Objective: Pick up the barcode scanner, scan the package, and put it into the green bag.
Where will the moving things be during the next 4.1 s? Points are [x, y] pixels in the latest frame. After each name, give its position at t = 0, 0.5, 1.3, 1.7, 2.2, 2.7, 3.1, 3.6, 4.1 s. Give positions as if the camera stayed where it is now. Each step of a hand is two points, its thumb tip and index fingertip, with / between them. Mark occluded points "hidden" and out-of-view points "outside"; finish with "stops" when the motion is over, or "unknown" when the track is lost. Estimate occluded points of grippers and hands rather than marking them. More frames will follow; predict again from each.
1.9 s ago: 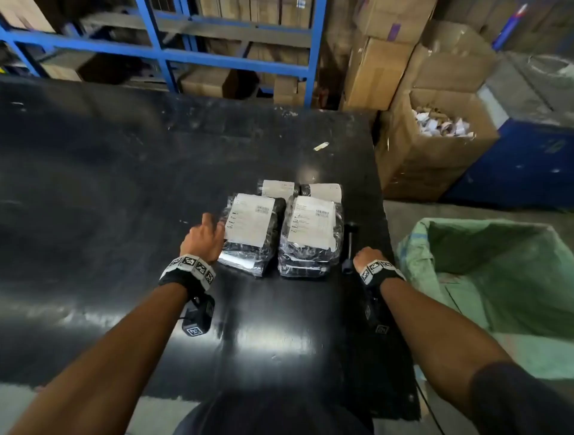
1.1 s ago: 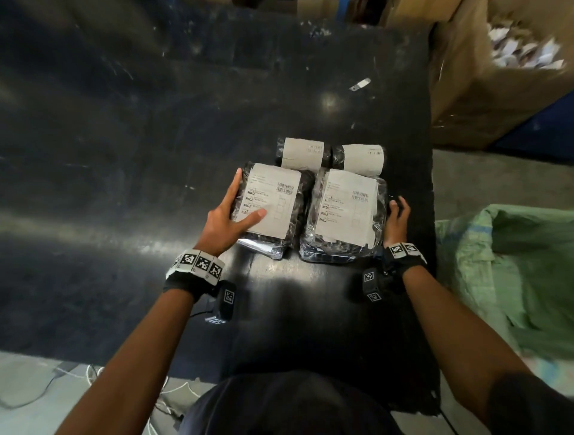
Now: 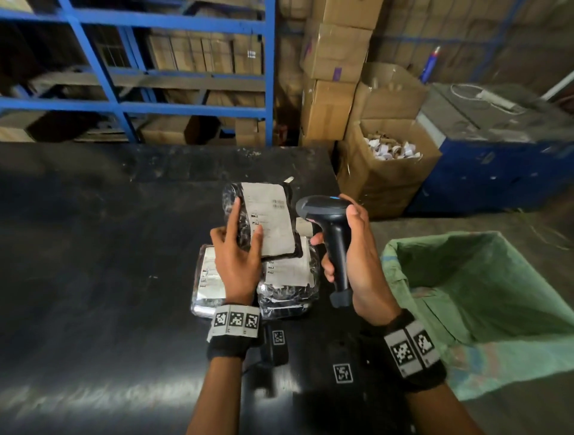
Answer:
black barcode scanner: [334, 238] [347, 246] [345, 354] stops
flat black package with white label: [263, 220] [284, 230] [312, 260] [393, 253] [454, 280] [400, 290] [394, 303] [417, 304] [417, 304]
left hand: [261, 227]/[237, 201] [281, 237]/[258, 213] [300, 264]/[278, 244] [378, 257]/[355, 235] [425, 274]/[400, 254] [414, 286]/[400, 260] [417, 287]/[399, 260] [348, 253]/[334, 237] [285, 270]/[260, 244]
right hand: [352, 207]/[334, 200] [363, 214]/[349, 206] [365, 311]/[371, 294] [408, 261]/[406, 240] [463, 275]/[456, 259] [404, 286]/[405, 281] [401, 308]/[404, 290] [404, 253]/[400, 248] [335, 341]/[345, 323]

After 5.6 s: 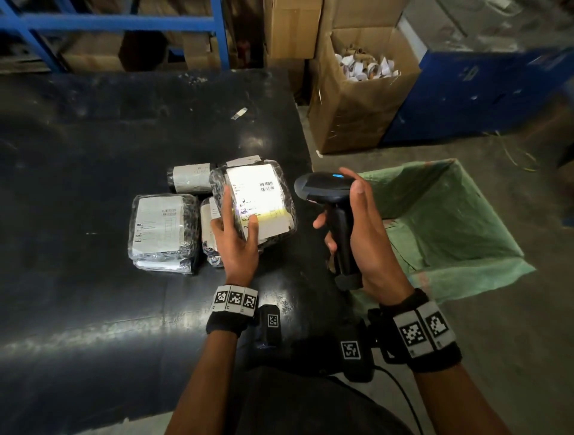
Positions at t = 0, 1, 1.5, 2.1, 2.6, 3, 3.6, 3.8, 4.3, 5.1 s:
black barcode scanner: [336, 218] [309, 278] [294, 269] stops
flat black package with white label: [257, 201] [238, 206] [269, 194] [379, 182] [413, 230] [391, 229] [395, 236] stops
left hand: [252, 217]/[224, 192] [236, 219]/[206, 194] [259, 205]/[233, 177] [366, 190]/[351, 163] [367, 218]/[348, 193] [358, 226]/[346, 196] [353, 204]/[346, 187] [279, 200]/[269, 181] [155, 238]/[128, 211] [165, 225]/[137, 206]
right hand: [356, 184]/[339, 171] [297, 254]/[305, 253] [315, 212]/[320, 190] [400, 193]/[402, 166] [420, 219]/[417, 206] [401, 235]/[402, 216] [401, 187]/[401, 184] [353, 202]/[344, 193] [284, 263]/[298, 245] [291, 252]/[296, 246]

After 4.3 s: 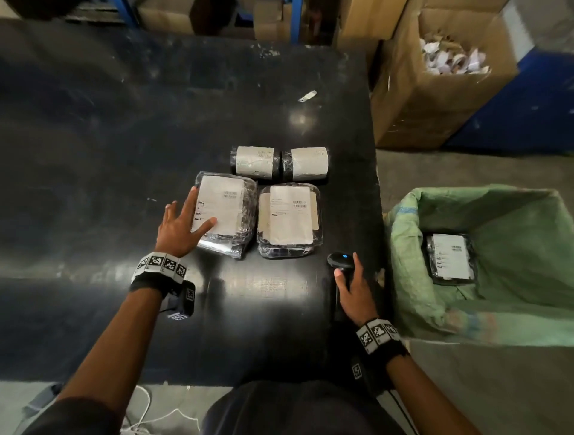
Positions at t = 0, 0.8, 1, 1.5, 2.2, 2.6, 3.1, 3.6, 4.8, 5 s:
black barcode scanner: [341, 276] [340, 275] [344, 270] [319, 230] [317, 239] [319, 244] [330, 287] [323, 291] stops
flat black package with white label: [223, 206] [225, 204] [224, 204] [240, 196] [238, 205] [243, 210] [242, 236] [303, 235] [440, 256] [420, 242]
left hand: [214, 220]/[193, 188] [226, 208]/[201, 184] [214, 204]/[196, 183] [239, 213]/[208, 180] [240, 221]/[208, 189] [242, 224]/[209, 192] [238, 244]/[207, 216] [294, 241]/[265, 208] [438, 242]/[419, 214] [436, 242]/[420, 213]
right hand: [337, 270]/[353, 253] [346, 260]/[350, 253] [352, 253]/[353, 247] [336, 213]/[329, 187] [336, 222]/[315, 202] [335, 225]/[323, 204] [334, 274]/[337, 266] [356, 254]/[363, 225] [447, 246]/[443, 235] [433, 237]/[430, 226]

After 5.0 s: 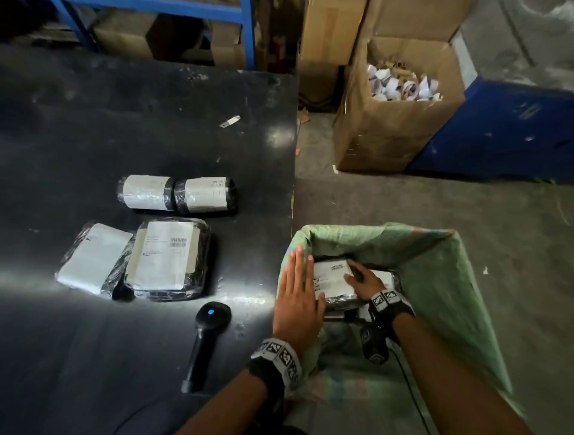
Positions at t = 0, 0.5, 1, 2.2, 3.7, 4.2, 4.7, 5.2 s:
black barcode scanner: [206, 339] [206, 339] [206, 339] [207, 333] [152, 329] [201, 348] [209, 344] [209, 344]
flat black package with white label: [334, 282] [326, 289] [328, 296] stops
black package with white label and tan card: [167, 257] [167, 257] [167, 257] [171, 257] [135, 257] [124, 264] [205, 279] [326, 287]
left hand: [320, 290]/[306, 257] [318, 288]/[308, 255] [192, 263]/[192, 236] [174, 268]/[151, 228] [124, 263]/[102, 232] [112, 269]/[91, 241] [187, 283]/[178, 247] [294, 294]/[287, 256]
right hand: [343, 277]/[346, 263] [329, 295]/[340, 273] [255, 281]/[260, 259] [200, 314]/[220, 302] [143, 295]/[171, 273] [202, 327]/[222, 313] [235, 290]/[254, 259] [346, 289]/[356, 259]

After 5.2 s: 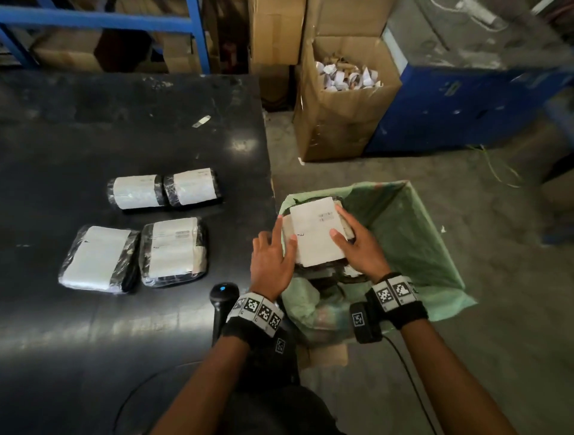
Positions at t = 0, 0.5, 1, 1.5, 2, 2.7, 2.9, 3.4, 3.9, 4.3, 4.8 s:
black barcode scanner: [222, 309] [222, 309] [222, 309] [222, 309] [218, 312] [217, 303] [203, 295] [94, 292] [116, 294] [206, 324] [216, 315]
black package with white label and tan card: [317, 231] [362, 238] [358, 252] [365, 249] stops
black package with mostly blank label: [100, 258] [100, 258] [100, 258] [100, 258] [105, 258] [102, 262] [98, 268] [77, 263] [97, 267] [93, 269] [115, 265]
left hand: [293, 238]/[281, 215] [306, 251]/[293, 226] [309, 252]/[301, 233] [172, 233]/[168, 213] [90, 267]/[65, 238] [101, 271]/[73, 242] [86, 269]/[65, 249] [72, 276]/[30, 249] [94, 277]/[58, 249] [90, 276]/[52, 248] [107, 273]/[73, 245]
right hand: [333, 230]/[336, 207] [371, 227]/[375, 216] [366, 255]/[368, 236] [251, 243]/[257, 227] [211, 298]/[229, 277] [211, 280]/[226, 276] [204, 275]/[209, 270] [88, 263]/[106, 238] [116, 264]/[122, 244] [196, 296]/[206, 297] [222, 291]/[239, 276]

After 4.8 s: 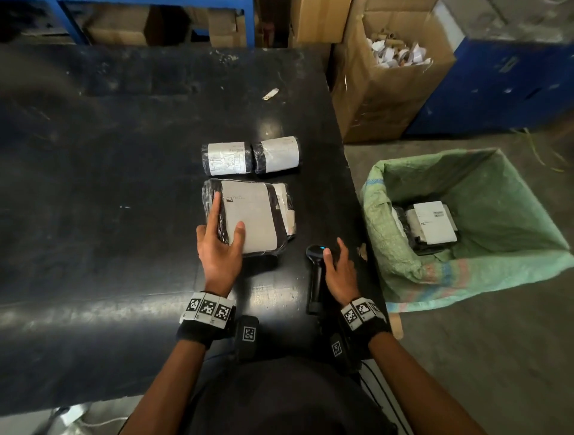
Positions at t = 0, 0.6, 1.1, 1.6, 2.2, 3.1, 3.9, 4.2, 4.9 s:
black barcode scanner: [316, 273] [322, 267] [322, 267] [322, 267] [322, 267] [318, 269] [338, 209] [351, 201] [332, 269]
black package with mostly blank label: [246, 216] [347, 198] [441, 186] [401, 205] [399, 218] stops
black package with white label and tape tab: [283, 211] [283, 211] [283, 211] [283, 211] [283, 211] [268, 210] [284, 199] [293, 196] [261, 218]
left hand: [239, 223]/[212, 195] [336, 202]/[314, 175] [409, 181]/[393, 158] [394, 208]/[381, 185] [318, 195]/[302, 180] [275, 223]/[246, 198] [280, 208]/[259, 186] [292, 206]/[270, 182] [260, 227]/[238, 202]
right hand: [327, 249]/[336, 238] [374, 206]/[380, 184] [463, 190]/[461, 170] [414, 200]/[413, 188] [402, 173]/[397, 170] [311, 255]/[329, 245] [352, 184]/[342, 175] [367, 174]/[355, 164] [334, 246]/[331, 249]

